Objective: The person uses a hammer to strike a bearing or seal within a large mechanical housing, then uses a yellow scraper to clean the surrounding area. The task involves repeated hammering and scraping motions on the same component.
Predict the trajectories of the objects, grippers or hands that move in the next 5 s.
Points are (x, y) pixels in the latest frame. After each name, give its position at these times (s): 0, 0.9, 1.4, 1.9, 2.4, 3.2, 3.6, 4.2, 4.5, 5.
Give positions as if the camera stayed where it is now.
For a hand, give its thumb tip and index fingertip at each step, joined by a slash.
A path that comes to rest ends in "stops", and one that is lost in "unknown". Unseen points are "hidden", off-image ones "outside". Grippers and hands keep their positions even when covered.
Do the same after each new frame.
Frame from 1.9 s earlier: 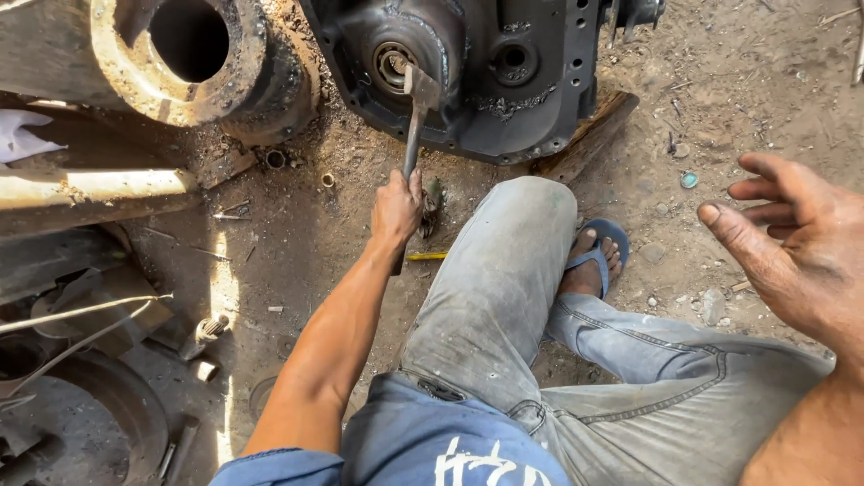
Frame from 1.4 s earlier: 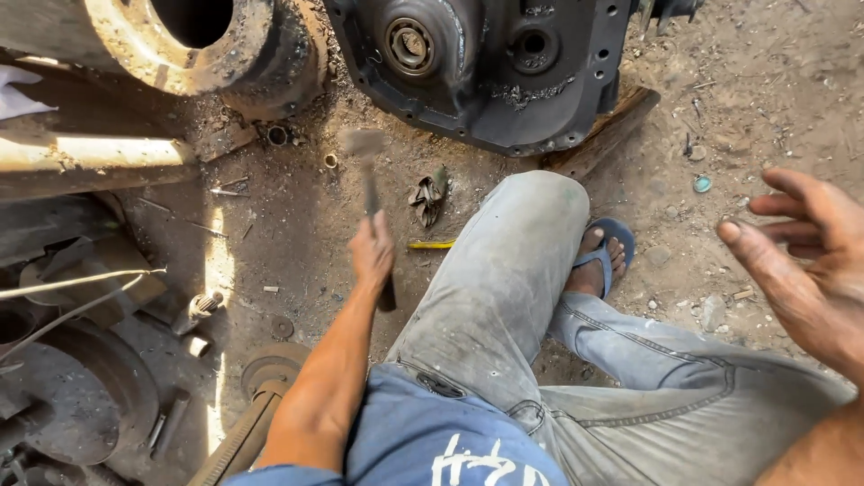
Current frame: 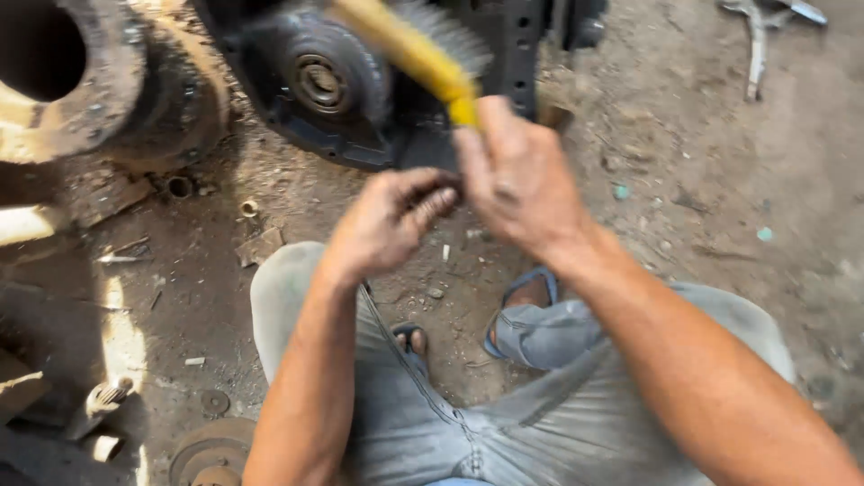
metal hammer with dark grip: hidden (246, 268) (222, 125) (219, 142) (226, 134) (230, 127) (210, 135) (210, 124) (216, 146) (225, 118)
yellow wire brush: (435, 70) (442, 98) (459, 96) (467, 26) (472, 39) hidden hidden outside outside (442, 30)
left hand: (440, 178)/(437, 193) (250, 274)/(257, 285) (201, 84)/(242, 113) (194, 100)/(235, 134) (215, 104)/(247, 140) (214, 103)/(253, 132) (201, 108)/(240, 143) (206, 113)/(246, 150) (198, 110)/(235, 145) (215, 96)/(252, 130)
right hand: (463, 134)/(473, 143) (421, 115)/(426, 111) (425, 121)/(435, 120) (426, 59)/(439, 63) (445, 47)/(469, 50) unknown

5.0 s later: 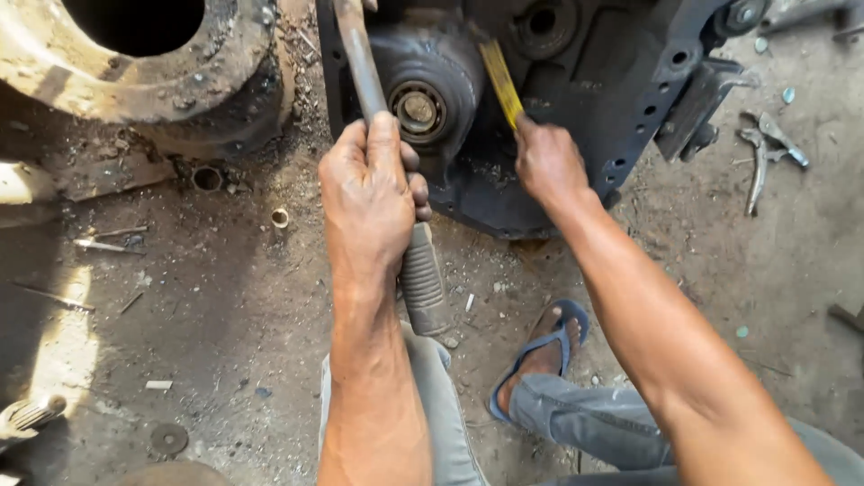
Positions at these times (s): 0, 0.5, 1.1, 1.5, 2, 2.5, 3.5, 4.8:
metal hammer with dark grip: (383, 142) (388, 153) (377, 155) (381, 143) (390, 161) (380, 154) (361, 153) (369, 142)
yellow wire brush: (509, 101) (521, 102) (504, 78) (512, 114) (502, 84) (512, 80) (506, 53) (523, 128)
left hand: (384, 118)/(406, 161) (388, 125)/(407, 166) (377, 120)/(405, 145) (381, 117)/(402, 137) (388, 123)/(410, 143) (374, 124)/(398, 140) (366, 127)/(387, 142) (374, 119)/(398, 133)
right hand: (523, 142)/(519, 135) (546, 131)/(540, 128) (513, 110)/(502, 99) (513, 159)/(508, 149) (513, 117)/(507, 96) (524, 104)/(513, 93) (535, 82)/(517, 58) (531, 173)/(520, 152)

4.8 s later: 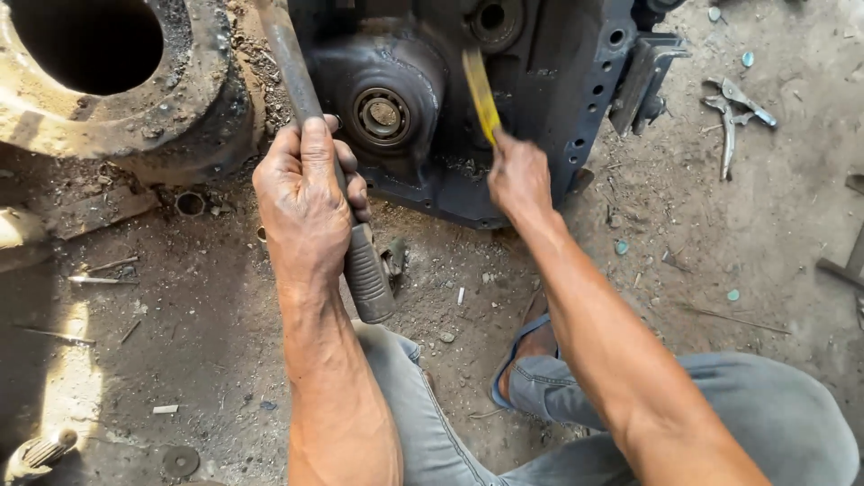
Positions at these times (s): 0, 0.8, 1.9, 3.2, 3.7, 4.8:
metal hammer with dark grip: (316, 142) (319, 135) (335, 140) (348, 138) (346, 135) (313, 155)
yellow wire brush: (486, 111) (489, 79) (462, 102) (463, 180) (479, 112) hidden
left hand: (315, 119)/(345, 130) (321, 122)/(350, 130) (328, 117)/(357, 123) (339, 111)/(364, 118) (338, 115)/(363, 124) (302, 123)/(332, 126)
right hand: (499, 154)/(486, 135) (514, 111)/(498, 91) (469, 145)/(462, 126) (478, 192)/(464, 188) (473, 150)/(468, 134) unknown

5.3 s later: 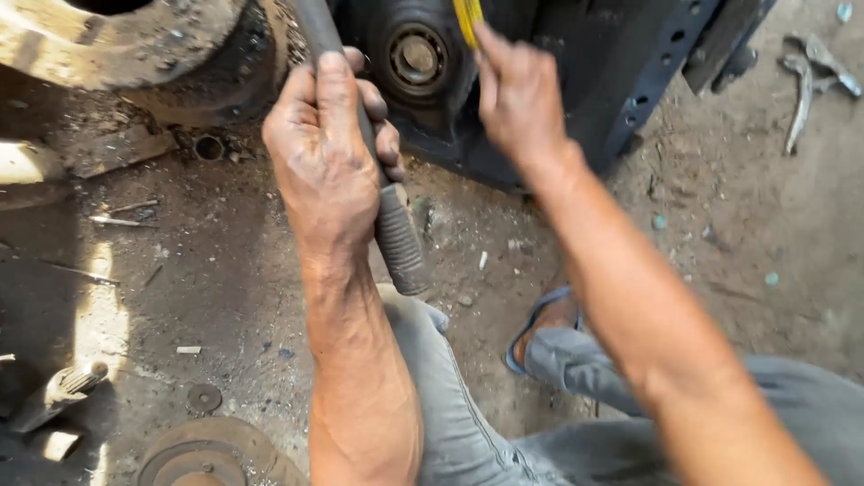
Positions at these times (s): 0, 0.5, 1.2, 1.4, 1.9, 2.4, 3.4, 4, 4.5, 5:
metal hammer with dark grip: (348, 97) (358, 92) (376, 60) (419, 66) (429, 82) (468, 154) (466, 150) (455, 147) stops
yellow wire brush: (470, 20) (493, 147) (528, 140) (608, 24) (763, 85) (795, 66) (808, 78) (801, 86) (795, 90) (782, 89)
left hand: (332, 61)/(366, 68) (339, 47)/(373, 56) (371, 36)/(414, 80) (416, 39)/(448, 60) (389, 54)/(445, 81) (467, 128)/(483, 163) (477, 135)/(480, 174) (471, 133)/(468, 170) stops
right hand: (481, 68)/(475, 35) (505, 158)/(510, 134) (526, 178)/(531, 148) (618, 86)/(642, 49) (749, 164)/(749, 155) (809, 99)/(767, 92) (825, 104)/(791, 92) (818, 104)/(788, 97) (813, 100)/(782, 91) (802, 97)/(782, 92)

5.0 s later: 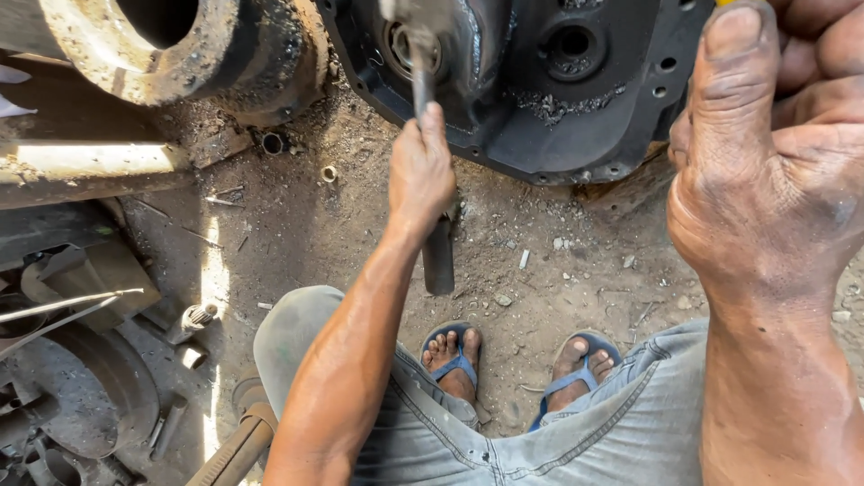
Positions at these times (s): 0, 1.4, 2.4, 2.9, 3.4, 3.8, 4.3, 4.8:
metal hammer with dark grip: (427, 124) (422, 130) (419, 129) (427, 136) (425, 136) (413, 132) (426, 154) (277, 160)
yellow wire brush: (725, 3) hidden hidden hidden hidden hidden hidden (577, 22)
left hand: (437, 110)/(450, 150) (433, 108)/(440, 147) (433, 108)/(440, 144) (437, 111)/(442, 145) (435, 114)/(439, 148) (429, 111)/(435, 139) (430, 160)/(426, 182) (279, 130)/(286, 177)
right hand: (738, 10)/(748, 9) (724, 14)/(728, 29) (721, 4)/(724, 37) (722, 8)/(729, 33) (718, 11)/(725, 43) (715, 7)/(724, 43) outside/(724, 75) (542, 10)/(557, 36)

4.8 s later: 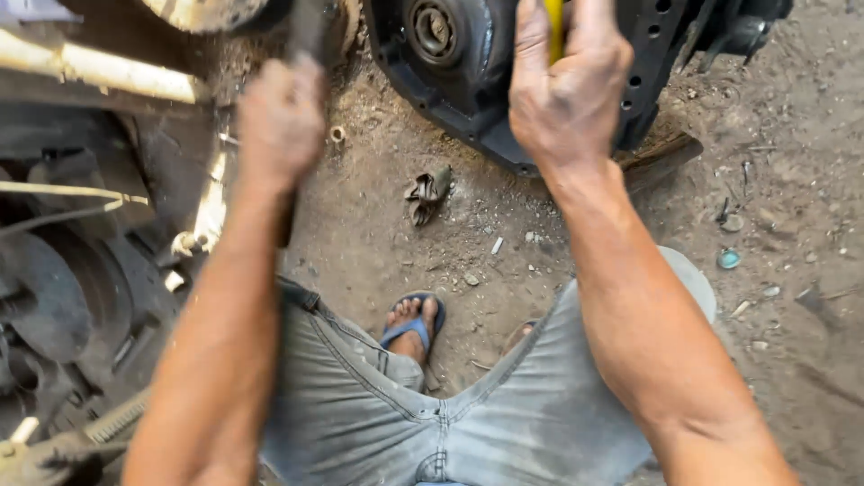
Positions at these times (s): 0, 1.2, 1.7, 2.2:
metal hammer with dark grip: (300, 94) (8, 191) hidden hidden
yellow wire brush: (553, 20) outside outside outside
left hand: (306, 69)/(304, 112) outside unknown
right hand: (527, 5)/(538, 30) outside unknown

